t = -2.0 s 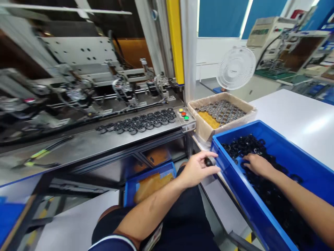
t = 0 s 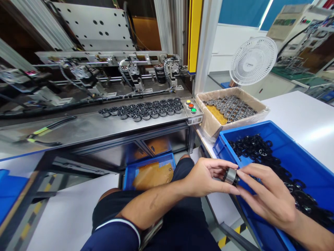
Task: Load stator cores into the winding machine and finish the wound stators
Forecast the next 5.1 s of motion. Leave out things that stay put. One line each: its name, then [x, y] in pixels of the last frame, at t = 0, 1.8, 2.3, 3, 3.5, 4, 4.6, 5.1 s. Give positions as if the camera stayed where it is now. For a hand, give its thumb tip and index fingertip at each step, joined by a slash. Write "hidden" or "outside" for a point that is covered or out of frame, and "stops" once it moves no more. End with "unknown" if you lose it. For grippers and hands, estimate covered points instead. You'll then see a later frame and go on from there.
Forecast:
silver stator core: hidden hidden hidden [220, 163] [233, 175] [234, 175] [232, 177] [231, 173]
black plastic end cap: hidden hidden hidden [237, 171] [240, 179] [240, 179] [237, 180] [234, 177]
left hand: [241, 202]/[239, 170] [211, 104]/[209, 100] [216, 105]/[212, 101] [227, 180]/[229, 156] [243, 201]/[240, 167] [243, 204]/[240, 169] [239, 202]/[237, 171] [239, 185]/[241, 164]
right hand: [241, 184]/[237, 176] [242, 166]/[240, 168] [246, 170]/[239, 162] [239, 177]/[241, 166] [241, 182]/[242, 175] [242, 182]/[240, 174] [242, 184]/[240, 177] [238, 184]/[237, 177]

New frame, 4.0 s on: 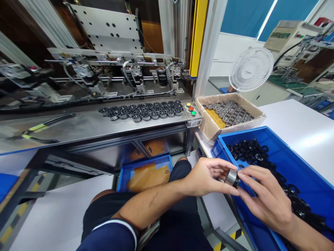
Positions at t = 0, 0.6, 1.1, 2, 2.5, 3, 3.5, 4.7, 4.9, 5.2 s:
silver stator core: [232, 178] [229, 179] [229, 175] [227, 173] [222, 164] [230, 177] [230, 177] [216, 169] [222, 173] [233, 185]
black plastic end cap: [237, 181] [234, 182] [231, 180] [230, 177] [241, 178] [235, 181] [234, 180] [210, 169] [216, 173] [226, 182]
black plastic end cap: hidden hidden hidden hidden hidden hidden hidden hidden [239, 173] [239, 188]
left hand: [240, 205]/[237, 172] [236, 204]/[235, 173] [236, 187]/[238, 167] [236, 179]/[235, 166] [227, 173]/[227, 163] [234, 192]/[236, 170] [235, 192]/[237, 170] [228, 192]/[226, 163] [231, 201]/[229, 166] [244, 214]/[238, 178]
right hand: [239, 184]/[238, 176] [239, 187]/[237, 179] [236, 187]/[234, 179] [233, 183]/[233, 174] [240, 183]/[244, 169] [239, 186]/[239, 176] [237, 185]/[236, 177] [244, 159]/[243, 159] [243, 178]/[242, 173] [243, 186]/[240, 185]

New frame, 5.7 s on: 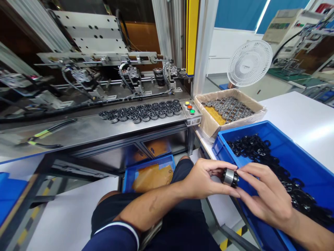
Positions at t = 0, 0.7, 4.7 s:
left hand: [240, 201]/[238, 172] [239, 215]/[239, 175] [227, 169]/[229, 149]

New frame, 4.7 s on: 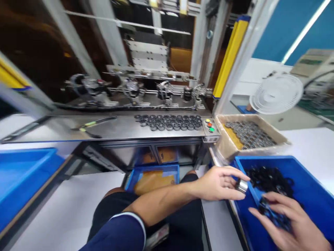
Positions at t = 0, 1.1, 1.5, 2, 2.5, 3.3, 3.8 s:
silver stator core: [242, 186] [254, 212] [254, 213] [253, 214] [235, 186] [248, 208] [250, 212]
black plastic end cap: hidden [261, 218] [262, 219] [258, 220] [232, 188] [241, 204] [243, 207]
left hand: [249, 205]/[250, 182] [266, 245]/[261, 206] [265, 250]/[261, 207] [267, 245]/[263, 209] [246, 201]/[244, 186] [257, 239]/[256, 201] [260, 244]/[258, 206]

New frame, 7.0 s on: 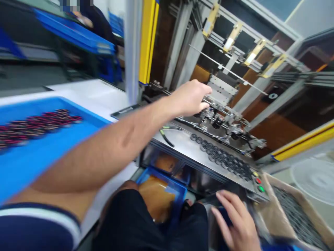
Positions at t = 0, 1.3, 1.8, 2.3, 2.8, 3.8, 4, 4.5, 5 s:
green-and-black cutting pliers: [167, 132] [186, 129] [186, 115] [166, 84] [169, 91] [185, 74] [195, 99] [194, 107] [198, 100]
right hand: [217, 206]/[215, 195] [190, 121]/[184, 132] [193, 117]/[186, 119] [165, 76]/[162, 80] [169, 84]/[166, 87] [188, 68]/[179, 72] [196, 92]/[193, 98] [196, 102]/[193, 104] [197, 93]/[193, 96]

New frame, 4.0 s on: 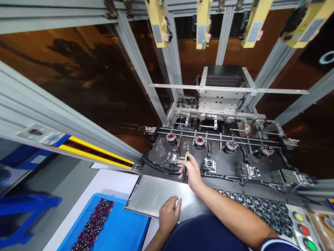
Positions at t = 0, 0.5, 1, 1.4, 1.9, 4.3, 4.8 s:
green-and-black cutting pliers: [186, 160] [194, 156] [192, 158] [232, 172] [236, 163] [195, 209] [185, 206]
right hand: [182, 159]/[185, 154] [191, 152]/[190, 151] [185, 155]/[183, 157] [231, 176]/[224, 167] [232, 160]/[227, 160] [197, 224]/[190, 207] [188, 222]/[191, 199]

